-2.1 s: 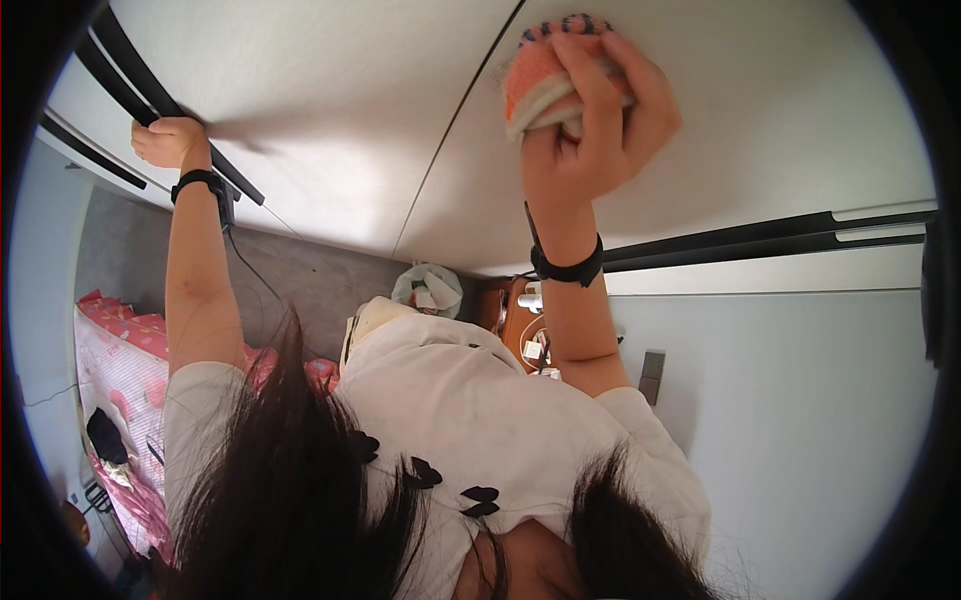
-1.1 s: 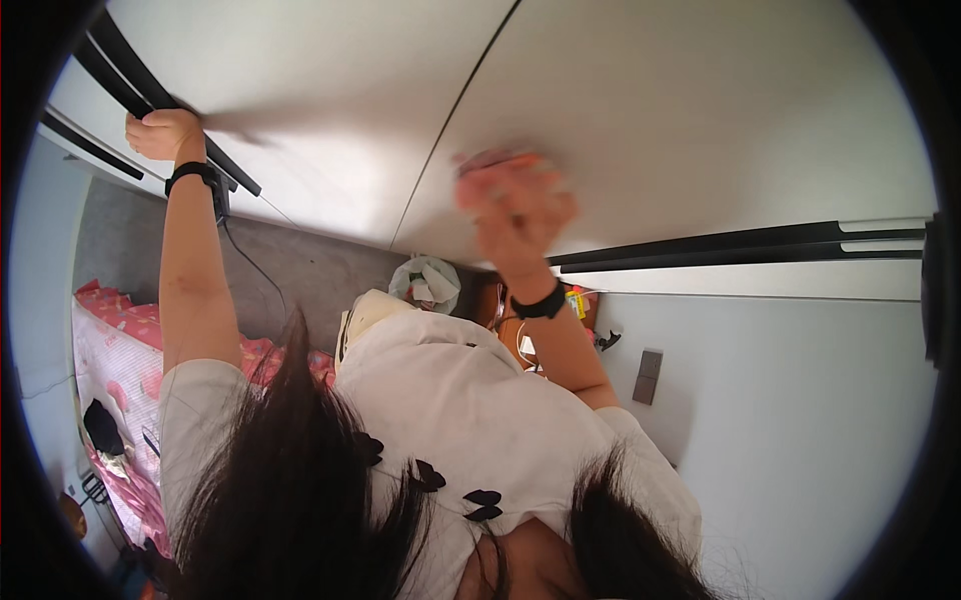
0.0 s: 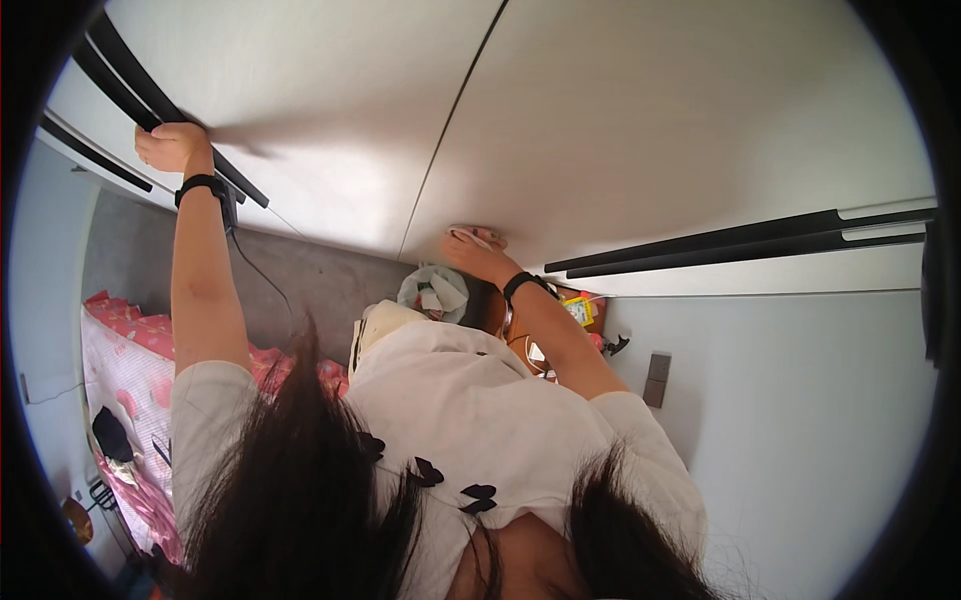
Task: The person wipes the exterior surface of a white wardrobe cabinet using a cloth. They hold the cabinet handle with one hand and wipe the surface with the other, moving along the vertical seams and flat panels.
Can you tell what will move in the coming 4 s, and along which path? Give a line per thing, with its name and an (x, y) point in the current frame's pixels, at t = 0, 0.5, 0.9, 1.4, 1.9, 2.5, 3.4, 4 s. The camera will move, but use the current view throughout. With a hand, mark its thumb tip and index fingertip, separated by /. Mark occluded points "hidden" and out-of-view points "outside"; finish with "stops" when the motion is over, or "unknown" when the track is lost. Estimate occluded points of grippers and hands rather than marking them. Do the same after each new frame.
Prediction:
pink and white cloth: (480, 237) (461, 227) (445, 212) (544, 251) (481, 232) (551, 241) (518, 206) (517, 204)
right hand: (463, 252)/(457, 244) (436, 253)/(435, 246) (414, 231)/(411, 226) (519, 272)/(513, 262) (459, 272)/(458, 264) (531, 270)/(526, 261) (491, 236)/(494, 232) (491, 229)/(491, 224)

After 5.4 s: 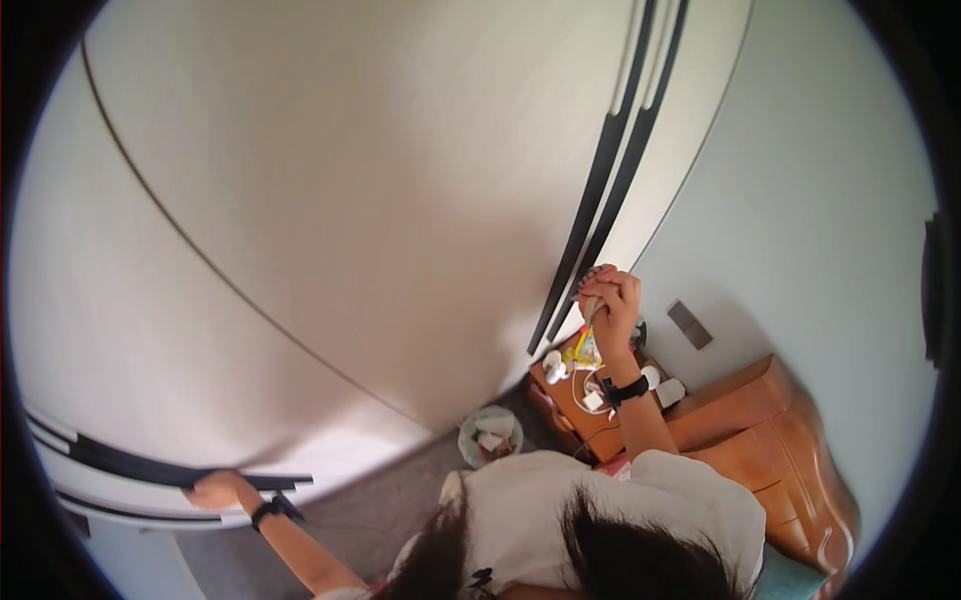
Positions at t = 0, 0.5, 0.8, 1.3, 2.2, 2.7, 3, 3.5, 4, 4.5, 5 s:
pink and white cloth: (595, 291) (666, 122) (668, 42) (636, 92) (630, 72) (594, 209) (582, 246) (622, 114) (575, 249) (609, 221) (607, 178)
left hand: (190, 487)/(181, 488) (194, 488)/(184, 487) (190, 487)/(181, 488) (187, 492)/(177, 494) (159, 494)/(162, 481) (159, 486)/(164, 473) (157, 490)/(161, 478) stops
right hand: (596, 297)/(589, 289) (676, 133)/(681, 94) (689, 58)/(679, 14) (650, 117)/(644, 79) (634, 83)/(639, 64) (592, 228)/(592, 206) (580, 261)/(577, 243) (629, 134)/(630, 109) (578, 260)/(579, 240) (620, 236)/(619, 206) (611, 195)/(612, 167)

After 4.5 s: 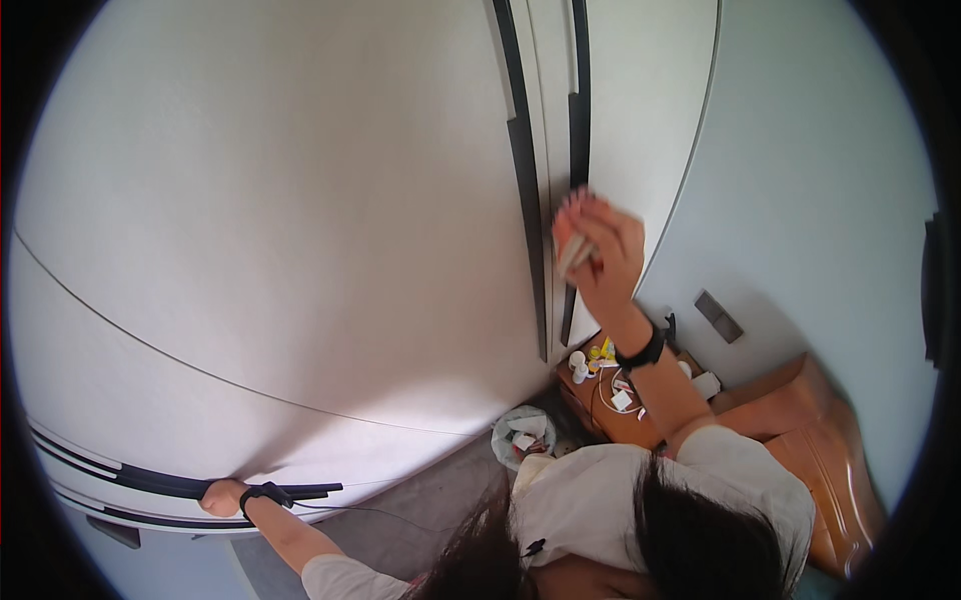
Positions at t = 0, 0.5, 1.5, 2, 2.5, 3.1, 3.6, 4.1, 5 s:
pink and white cloth: (574, 234) (560, 185) (554, 150) (556, 272) (549, 49) (562, 220) (590, 139) (547, 44) (570, 180)
right hand: (593, 247)/(579, 217) (570, 203)/(561, 172) (571, 174)/(556, 132) (568, 285)/(556, 257) (580, 56)/(559, 5) (562, 242)/(554, 209) (609, 155)/(603, 101) (555, 71)/(532, 47) (563, 204)/(548, 187)

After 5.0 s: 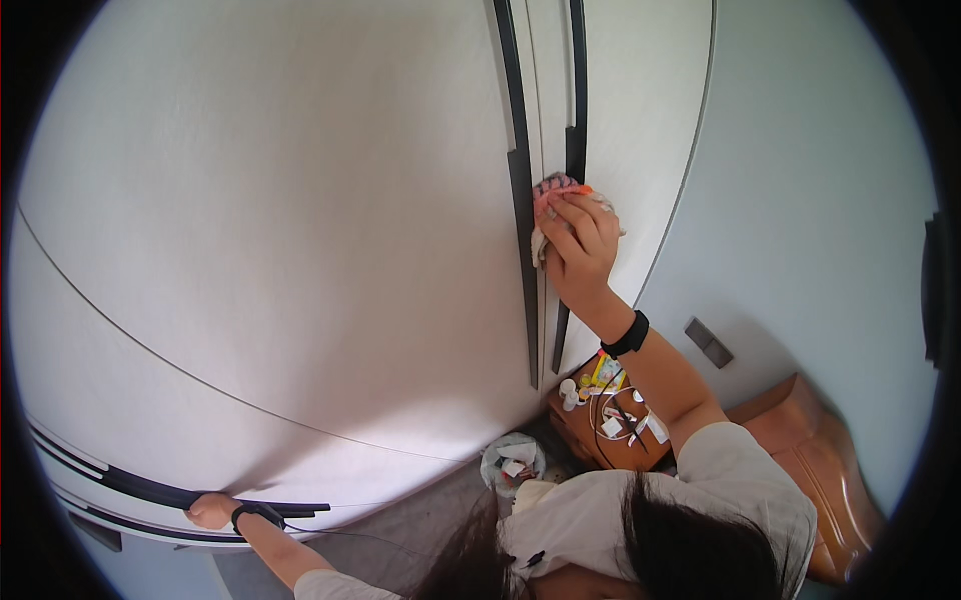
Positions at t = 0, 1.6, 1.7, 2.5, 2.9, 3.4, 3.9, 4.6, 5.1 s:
pink and white cloth: (562, 210) (571, 207) (571, 188) (565, 276) (562, 196) (560, 157) (562, 296) (559, 252) (565, 292)
right hand: (555, 233)/(541, 217) (584, 232)/(564, 212) (588, 208)/(568, 182) (561, 294)/(549, 276) (584, 202)/(559, 174) (564, 169)/(552, 151) (559, 311)/(549, 295) (569, 240)/(553, 221) (573, 290)/(562, 277)

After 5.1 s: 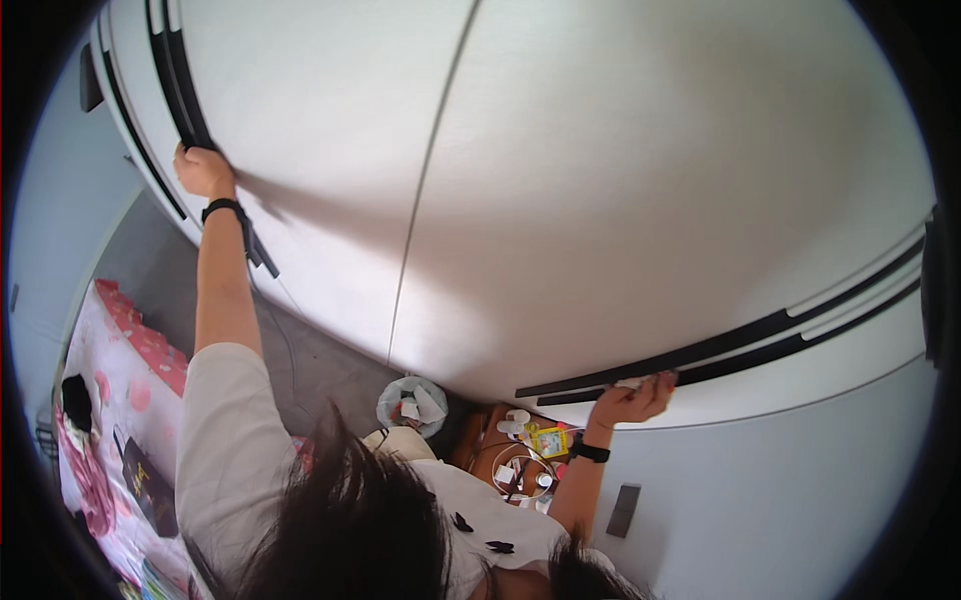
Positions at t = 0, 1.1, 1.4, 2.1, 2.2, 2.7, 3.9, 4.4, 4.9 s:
pink and white cloth: (637, 384) (771, 332) (747, 335) (641, 380) (666, 374) (740, 337) (579, 396) (549, 402) (526, 411)
left hand: (188, 150)/(181, 142) (176, 146)/(177, 142) (176, 149)/(178, 143) (182, 140)/(187, 137) (179, 141)/(187, 138) (182, 145)/(190, 139) (181, 143)/(187, 141) (172, 148)/(182, 149) (163, 145)/(166, 153)
right hand: (642, 389)/(648, 375) (756, 343)/(769, 333) (726, 351)/(736, 341) (627, 383)/(634, 382) (654, 381)/(663, 381) (718, 336)/(724, 340) (557, 391)/(564, 389) (529, 400)/(537, 394) (523, 407)/(528, 400)

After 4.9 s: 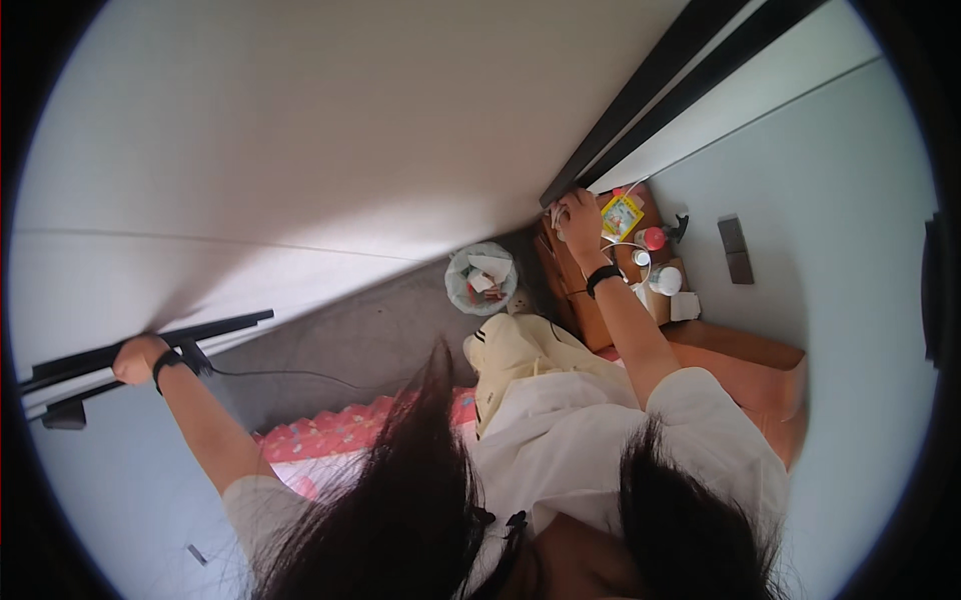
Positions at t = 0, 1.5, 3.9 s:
pink and white cloth: (563, 213) (628, 174) (614, 150)
left hand: (115, 381)/(124, 378) (142, 345)/(137, 342) (127, 370)/(128, 362)
right hand: (557, 212)/(556, 201) (618, 171)/(623, 151) (594, 167)/(595, 154)

